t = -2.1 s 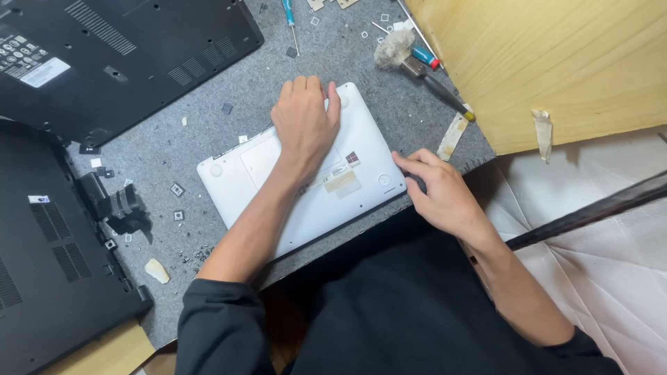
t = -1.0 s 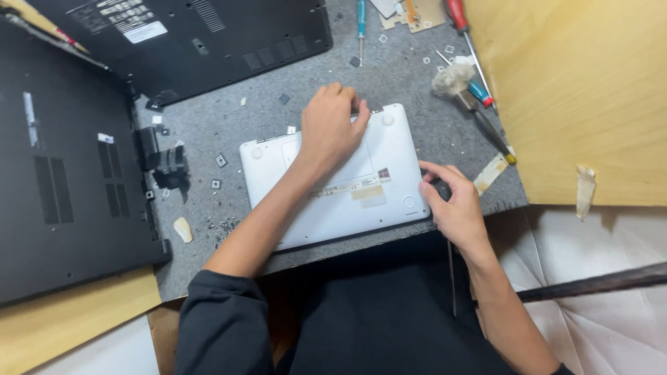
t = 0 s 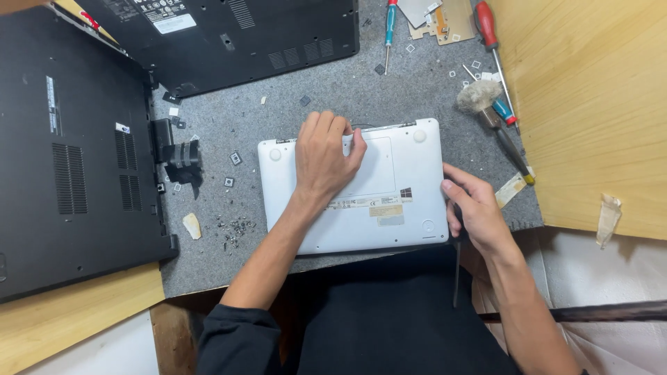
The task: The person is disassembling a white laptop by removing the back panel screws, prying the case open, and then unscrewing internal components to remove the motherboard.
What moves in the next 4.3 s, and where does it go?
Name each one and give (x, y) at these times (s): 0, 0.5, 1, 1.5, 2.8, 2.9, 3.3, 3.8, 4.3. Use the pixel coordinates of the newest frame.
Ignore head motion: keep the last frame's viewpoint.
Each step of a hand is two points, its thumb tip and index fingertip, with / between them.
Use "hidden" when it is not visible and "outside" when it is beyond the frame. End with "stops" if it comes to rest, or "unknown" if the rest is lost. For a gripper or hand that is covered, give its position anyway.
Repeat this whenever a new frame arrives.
white laptop: (354, 189) (352, 189) (357, 183) (351, 182) (352, 172) (354, 173) (338, 170) stops
white laptop back panel: (354, 186) (352, 185) (357, 179) (351, 178) (353, 168) (354, 170) (339, 167) stops
long black-handled screwdriver: (459, 237) (453, 235) (449, 241) (448, 236) (434, 237) (434, 236) (451, 228) (534, 222) (511, 203)
left hand: (356, 131)/(347, 136) (417, 120)/(402, 125) (444, 123)/(434, 114) (435, 108)/(423, 108) (469, 186)/(453, 179) (469, 189)/(458, 182) (408, 226)/(452, 181) (470, 229)/(484, 224) (460, 215)/(473, 210)
right hand: (444, 180)/(433, 160) (447, 169)/(432, 152) (449, 157)/(433, 142) (442, 146)/(419, 145) (448, 143)/(425, 143) (449, 143)/(423, 141) (453, 152)/(449, 131) (650, 215)/(624, 203) (596, 188)/(571, 191)

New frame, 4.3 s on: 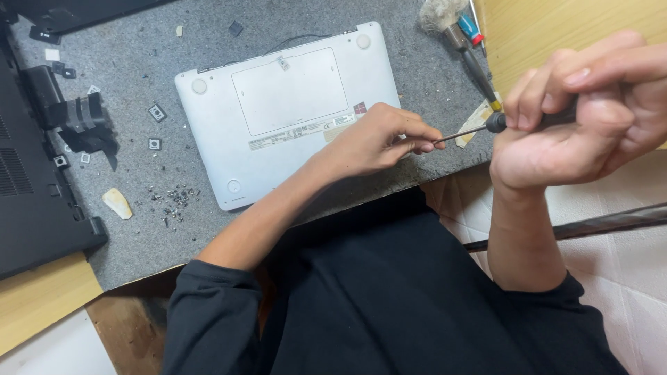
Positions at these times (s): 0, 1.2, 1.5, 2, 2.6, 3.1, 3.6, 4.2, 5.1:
long black-handled screwdriver: (497, 123) (475, 110) (486, 114) (481, 124) (476, 131) (498, 124) (489, 130) (508, 152) (487, 123)
left hand: (432, 149)/(446, 142) (425, 140)/(448, 131) (437, 148)/(436, 142) (431, 141)/(449, 135) (440, 153)/(434, 146) (440, 146)/(454, 141) (445, 158)/(436, 149) (438, 161)/(462, 144) (434, 144)/(455, 144)
right hand: (604, 87)/(565, 99) (523, 72)/(510, 91) (521, 50)/(520, 39) (497, 104)/(495, 140) (475, 133)/(503, 135) (506, 104)/(547, 132) (552, 117)/(525, 123) (519, 166)/(541, 152) (511, 90)/(516, 99)

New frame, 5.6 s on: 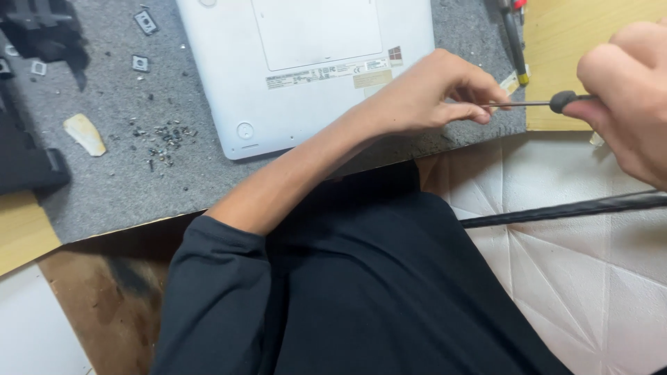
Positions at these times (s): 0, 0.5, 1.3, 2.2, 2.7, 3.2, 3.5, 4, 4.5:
white laptop: (313, 56) (313, 56) (313, 56) (313, 56) (313, 56) (313, 56) (313, 56) (330, 57) (328, 57)
white laptop back panel: (313, 53) (313, 53) (313, 53) (313, 53) (313, 53) (313, 53) (313, 53) (329, 53) (327, 54)
long black-handled screwdriver: (563, 102) (550, 121) (532, 115) (586, 98) (657, 79) (541, 84) (528, 81) (473, 120) (445, 108)
left hand: (492, 119)/(508, 111) (493, 131)/(494, 123) (472, 117)/(480, 111) (494, 121)/(485, 111) (457, 122)/(468, 106) (238, 19)/outside outside (353, 143)/(364, 75) (361, 134)/(375, 96)
right hand: (565, 95)/(617, 100) (551, 133)/(607, 149) (547, 151)/(587, 150) (568, 112)/(624, 93) outside (599, 98)/(604, 92) (568, 92)/(580, 96) (462, 129)/(466, 114) (428, 106)/(447, 92)

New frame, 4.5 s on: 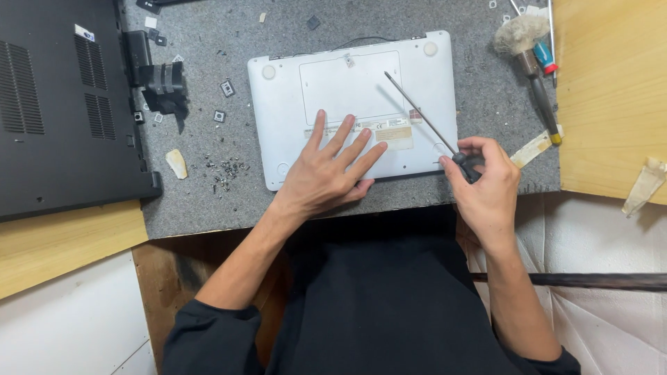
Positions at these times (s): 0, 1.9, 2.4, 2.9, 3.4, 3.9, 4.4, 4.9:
white laptop: (354, 111) (363, 122) (363, 122) (363, 122) (364, 116) (367, 122) stops
white laptop back panel: (354, 108) hidden hidden hidden outside stops
long black-handled screwdriver: (460, 159) (482, 176) (485, 173) (490, 172) (502, 126) (518, 130) (511, 127) (505, 126)
right hand: (443, 157)/(462, 145) (467, 177)/(473, 188) (470, 174)/(466, 179) (471, 174)/(467, 178) (489, 123)/(481, 125) (501, 124)/(497, 130) (492, 122)/(491, 126) (489, 123)/(487, 128)

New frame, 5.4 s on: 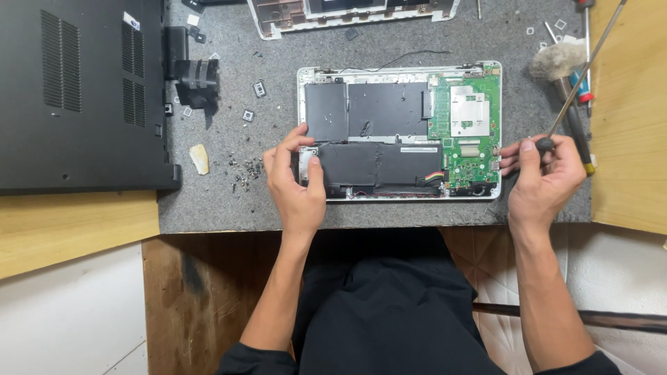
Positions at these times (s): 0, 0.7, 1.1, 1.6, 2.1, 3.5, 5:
white laptop: (399, 132) (397, 135) (398, 134) (397, 138) (397, 138) (398, 151) (399, 144)
long black-handled screwdriver: (544, 145) (552, 137) (558, 136) (555, 142) (556, 141) (557, 148) (550, 149)
left hand: (315, 163)/(315, 146) (329, 160)/(325, 144) (328, 160)/(324, 143) (318, 164)/(314, 144) (290, 179)/(264, 156) (284, 190)/(269, 176) (287, 187)/(285, 159)
right hand: (528, 138)/(526, 146) (539, 129)/(533, 130) (547, 129)/(529, 133) (544, 137)/(529, 138) (542, 136)/(532, 139) (546, 144)/(532, 147) (532, 162)/(564, 144)

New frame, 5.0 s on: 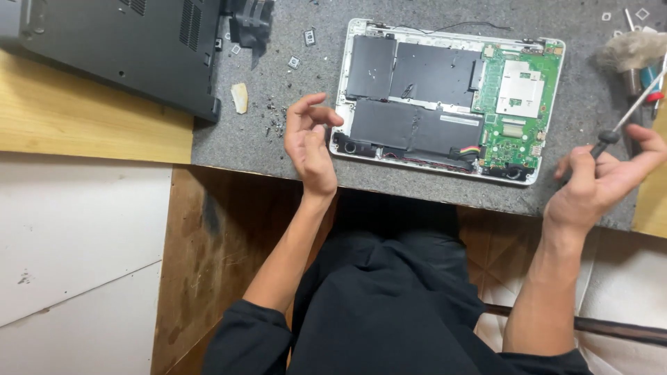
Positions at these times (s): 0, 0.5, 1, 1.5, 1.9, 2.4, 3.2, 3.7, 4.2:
long black-handled screwdriver: (608, 138) (598, 141) (590, 135) (587, 137) (585, 135) (641, 191) (618, 214) (550, 189) (547, 188)
left hand: (325, 130)/(329, 101) (343, 151)/(347, 118) (348, 164)/(355, 141) (364, 179)/(360, 155) (362, 176)/(367, 167) (509, 136)/(552, 95) (473, 181)/(473, 154) (462, 168)/(463, 162) (481, 170)/(473, 161)
right hand: (584, 150)/(625, 133) (575, 152)/(604, 136) (574, 145)/(597, 128) (571, 149)/(592, 129) (570, 146)/(590, 128) (647, 207)/outside (601, 199)/(618, 190) (525, 181)/(535, 169) (525, 179)/(530, 171)

